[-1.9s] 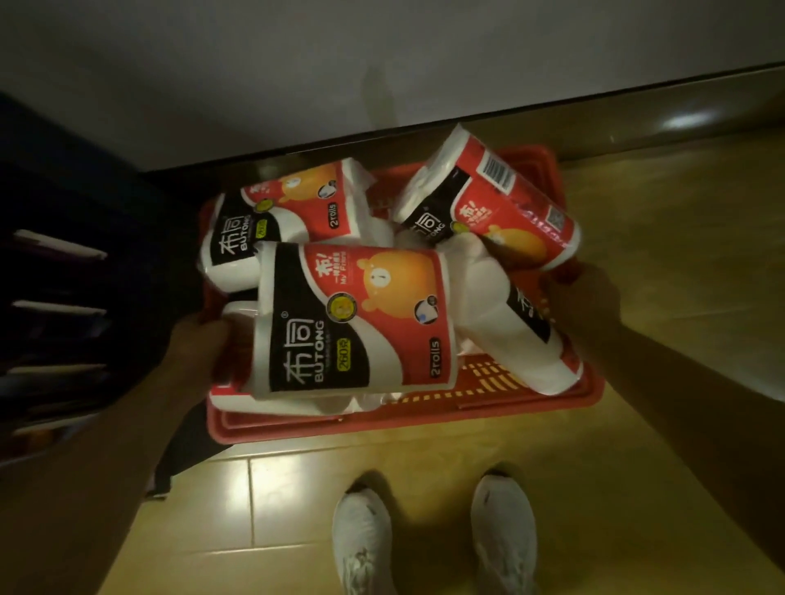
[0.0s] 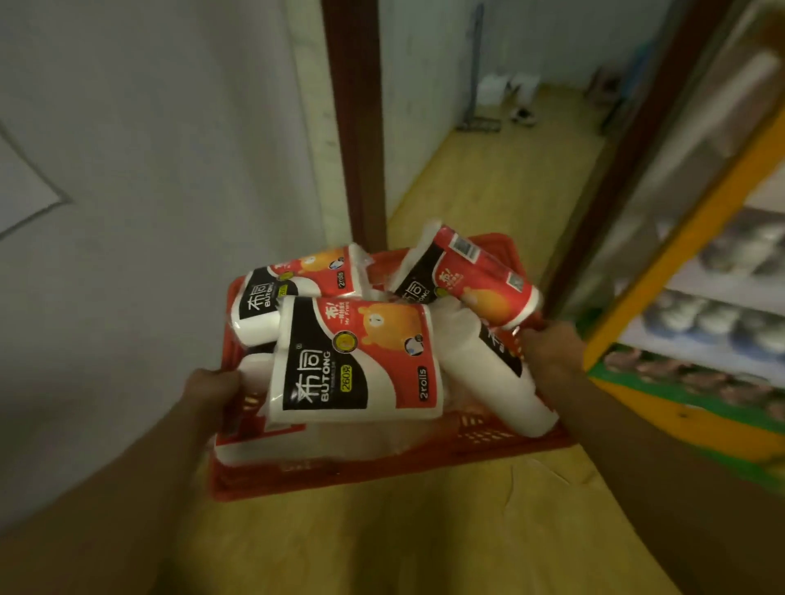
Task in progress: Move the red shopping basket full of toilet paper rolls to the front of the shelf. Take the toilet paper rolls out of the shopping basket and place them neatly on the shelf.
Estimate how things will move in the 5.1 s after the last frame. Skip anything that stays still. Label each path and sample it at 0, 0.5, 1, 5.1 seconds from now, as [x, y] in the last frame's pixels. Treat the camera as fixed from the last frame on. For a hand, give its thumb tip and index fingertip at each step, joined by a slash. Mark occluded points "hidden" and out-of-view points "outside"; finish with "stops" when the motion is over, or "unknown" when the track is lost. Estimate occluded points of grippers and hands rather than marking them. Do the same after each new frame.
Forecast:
red shopping basket: [386, 374] [645, 552] outside outside
red and black toilet paper two-pack: [466, 277] outside hidden hidden
red and black toilet paper two-pack: [356, 358] [641, 525] outside hidden

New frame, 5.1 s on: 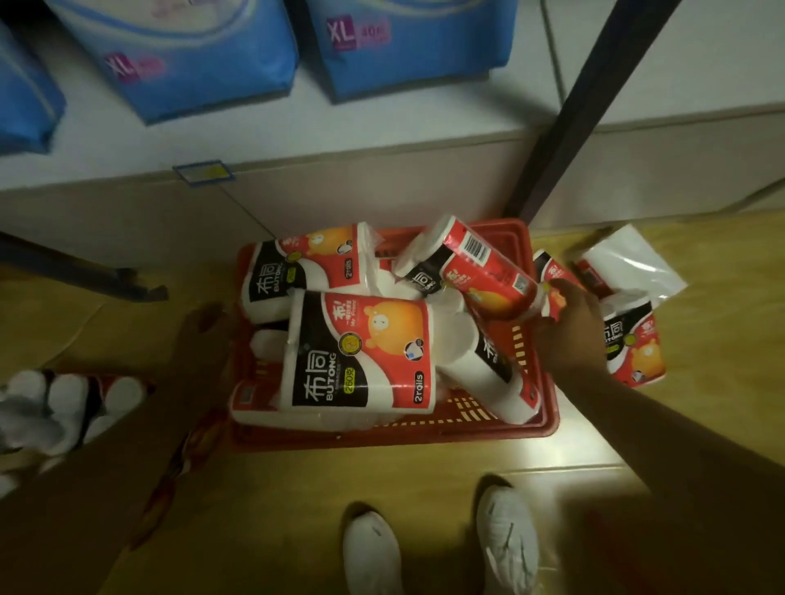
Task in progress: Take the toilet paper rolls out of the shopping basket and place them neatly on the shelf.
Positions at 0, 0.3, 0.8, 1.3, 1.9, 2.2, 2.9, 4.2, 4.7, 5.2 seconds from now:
red and black toilet paper two-pack: [630, 341] [630, 341] [630, 341] [630, 341] [630, 341] [630, 341] [630, 341] outside outside outside
left hand: [245, 315]/[249, 300] [287, 212]/[307, 205] unknown
right hand: [527, 306]/[551, 280] [601, 241]/[577, 210] unknown

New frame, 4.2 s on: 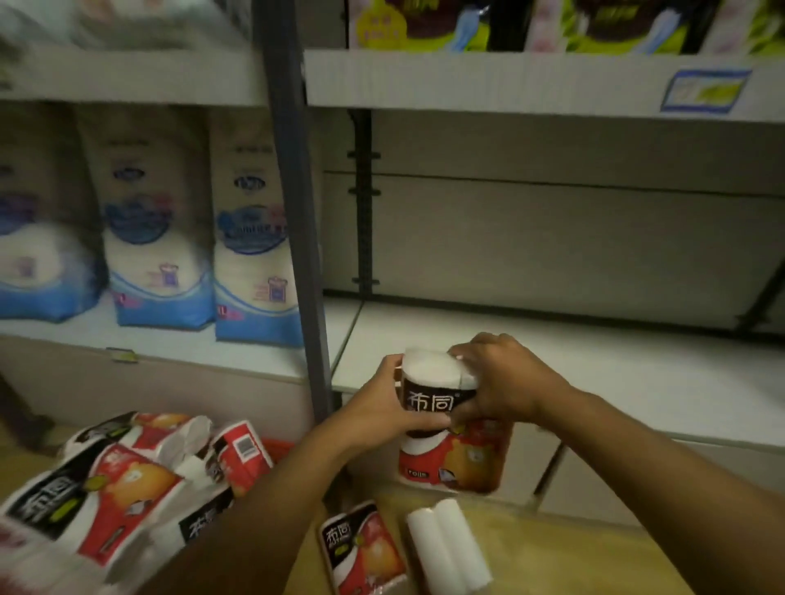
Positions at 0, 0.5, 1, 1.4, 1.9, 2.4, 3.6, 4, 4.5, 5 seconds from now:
red and black toilet paper two-pack: [451, 423] [492, 332] [451, 326] [430, 305] [412, 280] stops
red and black toilet paper two-pack: [364, 552] hidden hidden hidden hidden hidden [359, 552] [357, 560] [387, 484] [477, 352]
left hand: [448, 421]/[421, 356] [489, 314]/[443, 262] [443, 334]/[414, 301] [420, 308]/[405, 287] [406, 285]/[388, 270] [395, 285]/[378, 268] [354, 540]/[338, 532] [353, 552]/[341, 551] [388, 494]/[365, 471] [469, 347]/[441, 319]
right hand: [445, 419]/[443, 357] [510, 356]/[531, 293] [458, 335]/[482, 304] [434, 314]/[461, 291] [423, 292]/[440, 279] [423, 304]/[445, 281] [378, 531]/[379, 520] [362, 534]/[379, 516] [388, 478]/[416, 443] [482, 347]/[520, 319]

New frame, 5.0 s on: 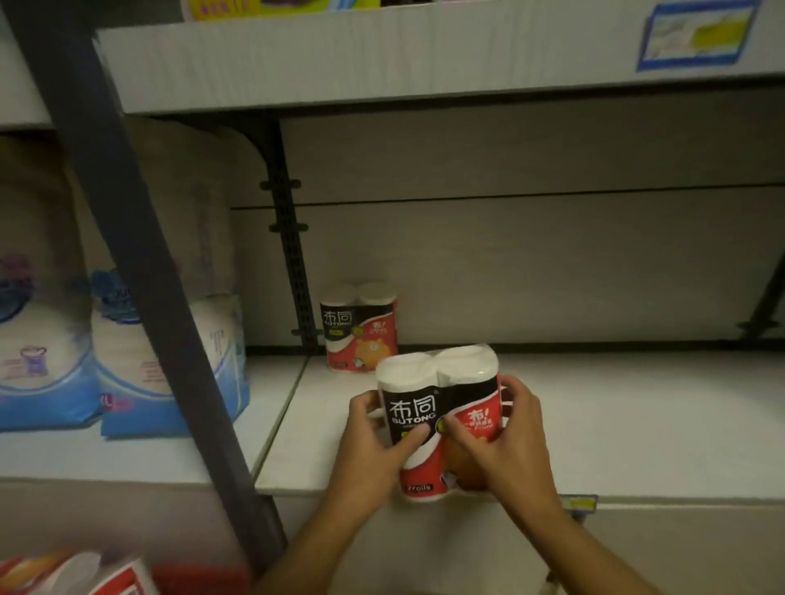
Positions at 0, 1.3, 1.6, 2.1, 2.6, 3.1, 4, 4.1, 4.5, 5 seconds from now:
red and black toilet paper two-pack: [442, 423] [457, 324] [459, 324] [449, 326] stops
red and black toilet paper two-pack: outside outside outside outside outside outside outside [454, 564] [499, 373] [578, 351]
left hand: [427, 425]/[387, 386] [460, 336]/[432, 316] [446, 345]/[417, 323] [421, 445]/[430, 431] outside outside unknown
right hand: [444, 422]/[491, 373] [468, 328]/[491, 309] [472, 329]/[505, 307] [431, 425]/[425, 419] outside outside [414, 593]/[422, 534] [435, 537]/[438, 487] [572, 328]/[535, 341] [594, 352]/[619, 314]

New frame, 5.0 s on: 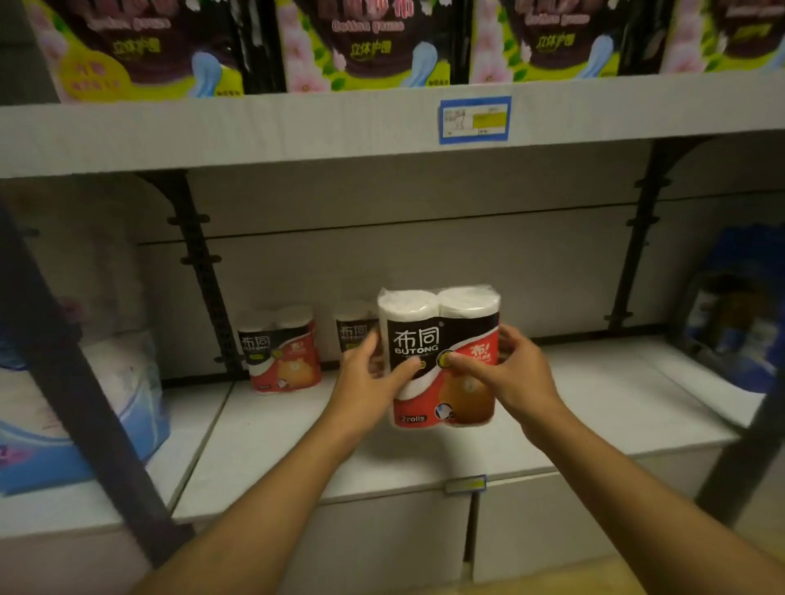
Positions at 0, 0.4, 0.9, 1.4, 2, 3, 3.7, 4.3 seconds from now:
red and black toilet paper two-pack: [439, 357] [472, 354] [470, 331] [466, 329] stops
left hand: [421, 357]/[397, 318] [458, 364]/[432, 335] [464, 353]/[439, 314] [459, 354]/[431, 323] [405, 387]/[415, 376] outside outside outside
right hand: [448, 357]/[476, 323] [476, 360]/[504, 328] [472, 334]/[497, 315] [476, 339]/[498, 317] [422, 379]/[416, 371] outside outside/[21, 567] outside/[9, 444]

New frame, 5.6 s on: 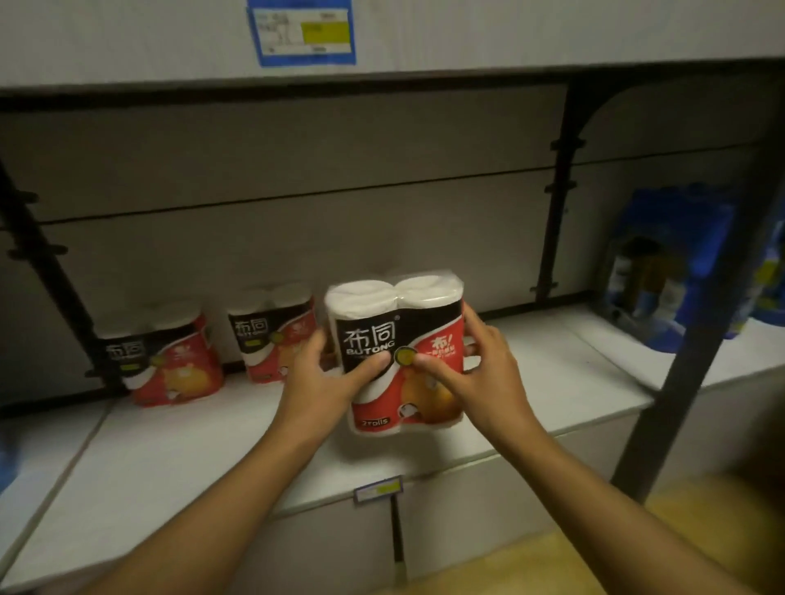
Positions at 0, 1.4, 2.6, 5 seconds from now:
red and black toilet paper two-pack: [397, 353] [491, 302] [487, 296] hidden
left hand: [388, 353]/[354, 312] [487, 323]/[461, 289] [486, 323]/[465, 288] unknown
right hand: [415, 356]/[455, 293] [496, 301]/[515, 283] [498, 308]/[515, 282] outside

